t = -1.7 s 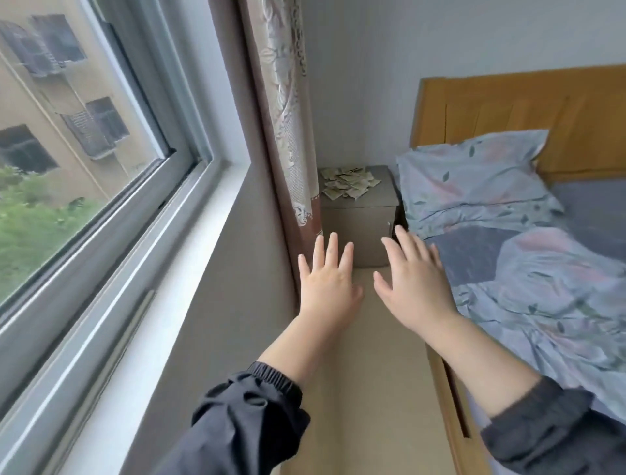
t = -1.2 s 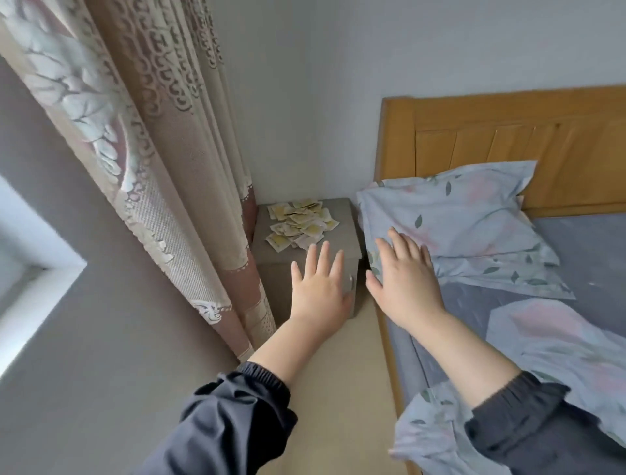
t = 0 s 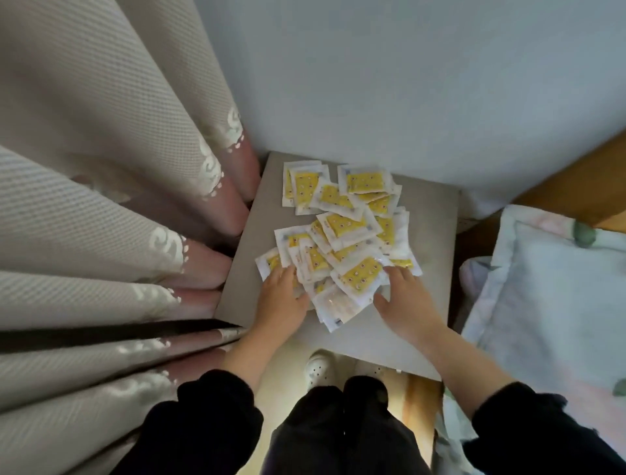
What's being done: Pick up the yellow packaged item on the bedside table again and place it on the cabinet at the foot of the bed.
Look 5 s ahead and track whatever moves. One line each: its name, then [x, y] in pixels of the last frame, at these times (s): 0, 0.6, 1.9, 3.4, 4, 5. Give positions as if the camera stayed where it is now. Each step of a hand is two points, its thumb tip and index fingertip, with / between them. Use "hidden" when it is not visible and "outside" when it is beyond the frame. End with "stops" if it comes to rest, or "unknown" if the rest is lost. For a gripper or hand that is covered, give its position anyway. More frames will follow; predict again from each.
bunch of yellow and white packets: [360, 274] [363, 271] [370, 261] [397, 268] [395, 276] [390, 289]
bunch of yellow and white packets: [315, 259] [315, 259] [315, 259] [325, 259] [340, 275] [343, 269]
left hand: [305, 288]/[297, 263] [337, 286]/[340, 257] [354, 256]/[356, 259] [326, 277]/[324, 273] [339, 281]/[315, 237] [329, 268]/[323, 232]
right hand: [375, 290]/[383, 264] [371, 269]/[372, 281] [384, 273]/[373, 258] [388, 267]/[396, 259] [388, 272]/[393, 263] [383, 285]/[389, 276]

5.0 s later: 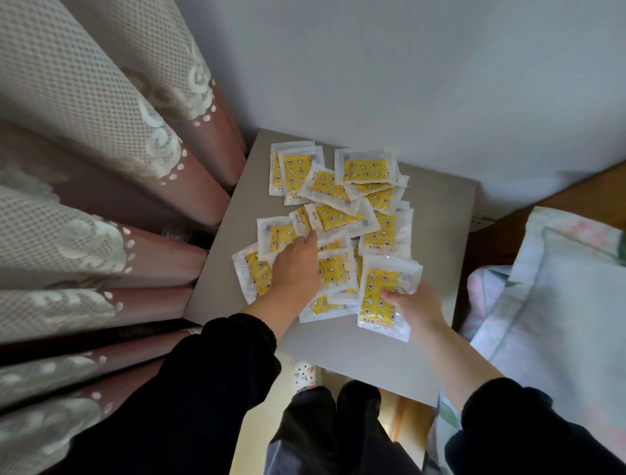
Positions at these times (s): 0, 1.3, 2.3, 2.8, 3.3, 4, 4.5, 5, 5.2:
bunch of yellow and white packets: [385, 297] [372, 174] [359, 193] [360, 201] [353, 197] [372, 182] [392, 349] outside outside
bunch of yellow and white packets: [331, 271] [298, 222] [294, 239] [305, 236] [305, 239] [318, 249] [286, 342] outside outside
left hand: [316, 268]/[312, 226] [299, 225]/[297, 216] [294, 245]/[296, 236] [304, 241]/[305, 232] [304, 243]/[306, 233] [317, 252]/[316, 241] [284, 340]/[289, 317] outside outside
right hand: [377, 292]/[386, 282] [369, 176]/[377, 161] [381, 193]/[372, 179] [373, 191]/[366, 177] [366, 184]/[346, 162] [372, 196]/[383, 202] [370, 355]/[365, 314] outside outside

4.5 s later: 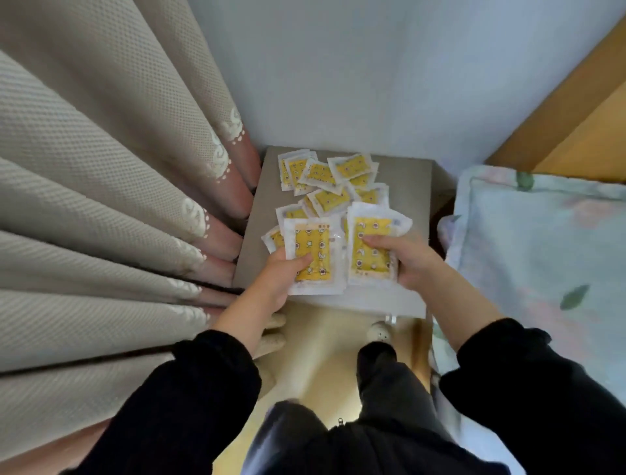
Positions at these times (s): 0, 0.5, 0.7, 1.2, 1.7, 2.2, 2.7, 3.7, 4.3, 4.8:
bunch of yellow and white packets: [374, 245] outside outside outside hidden hidden hidden hidden hidden hidden
bunch of yellow and white packets: [313, 255] [313, 432] outside outside hidden hidden hidden hidden hidden hidden
left hand: [311, 258]/[312, 246] [309, 433]/[316, 421] outside outside unknown
right hand: [360, 244]/[357, 233] outside outside outside unknown

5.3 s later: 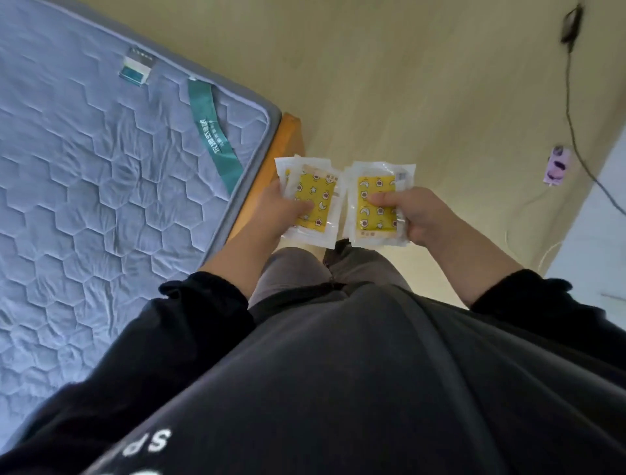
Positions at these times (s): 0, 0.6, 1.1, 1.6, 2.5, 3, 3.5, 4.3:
bunch of yellow and white packets: [379, 204] outside outside outside outside outside outside outside
bunch of yellow and white packets: [314, 201] [213, 23] outside outside outside outside outside outside
left hand: [315, 205]/[306, 186] [217, 29]/[202, 29] outside outside outside outside outside outside
right hand: [366, 202]/[367, 194] outside outside outside outside outside outside outside

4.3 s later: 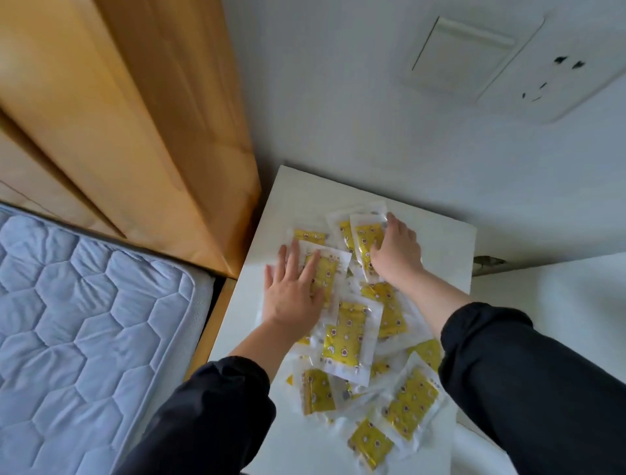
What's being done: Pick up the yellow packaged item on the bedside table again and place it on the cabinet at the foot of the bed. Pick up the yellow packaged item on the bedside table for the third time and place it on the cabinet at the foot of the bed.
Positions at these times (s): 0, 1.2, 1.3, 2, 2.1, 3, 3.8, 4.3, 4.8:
bunch of yellow and white packets: [371, 245] [329, 307] [329, 307] hidden hidden hidden hidden hidden hidden
bunch of yellow and white packets: [319, 274] [308, 292] [308, 292] hidden hidden hidden hidden hidden hidden
left hand: [320, 281]/[315, 244] [273, 305]/[254, 230] [208, 356]/[179, 262] unknown
right hand: [376, 241]/[392, 211] [330, 267]/[348, 205] [274, 319]/[294, 230] unknown

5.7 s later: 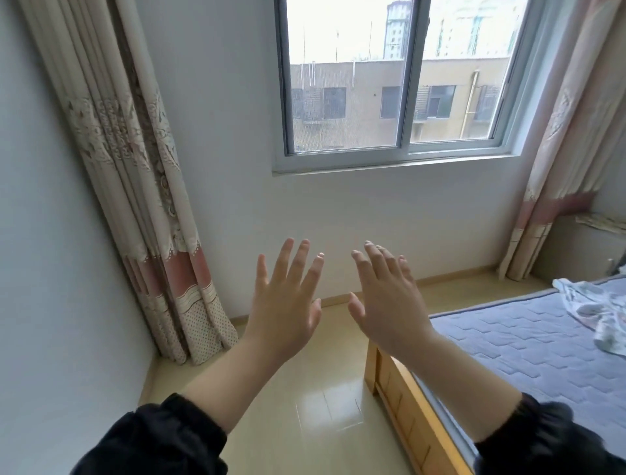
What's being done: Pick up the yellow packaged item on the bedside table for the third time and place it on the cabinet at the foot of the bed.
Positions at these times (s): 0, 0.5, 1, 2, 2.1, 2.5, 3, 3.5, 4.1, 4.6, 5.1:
left hand: [314, 309]/[317, 260] [322, 219]/[324, 191] [349, 187]/[353, 166] [469, 174]/[480, 162] [482, 174]/[493, 162] [532, 172]/[542, 162] [604, 169]/[615, 159] outside [601, 208]/[601, 206] [581, 218]/[573, 216] [586, 218]/[585, 220]
right hand: [351, 301]/[359, 257] [341, 213]/[349, 191] [358, 176]/[367, 167] [480, 161]/[492, 160] [492, 161]/[505, 160] [539, 162]/[552, 163] [610, 165]/outside outside [622, 206]/outside [613, 226]/[620, 227] [594, 225]/[593, 223]

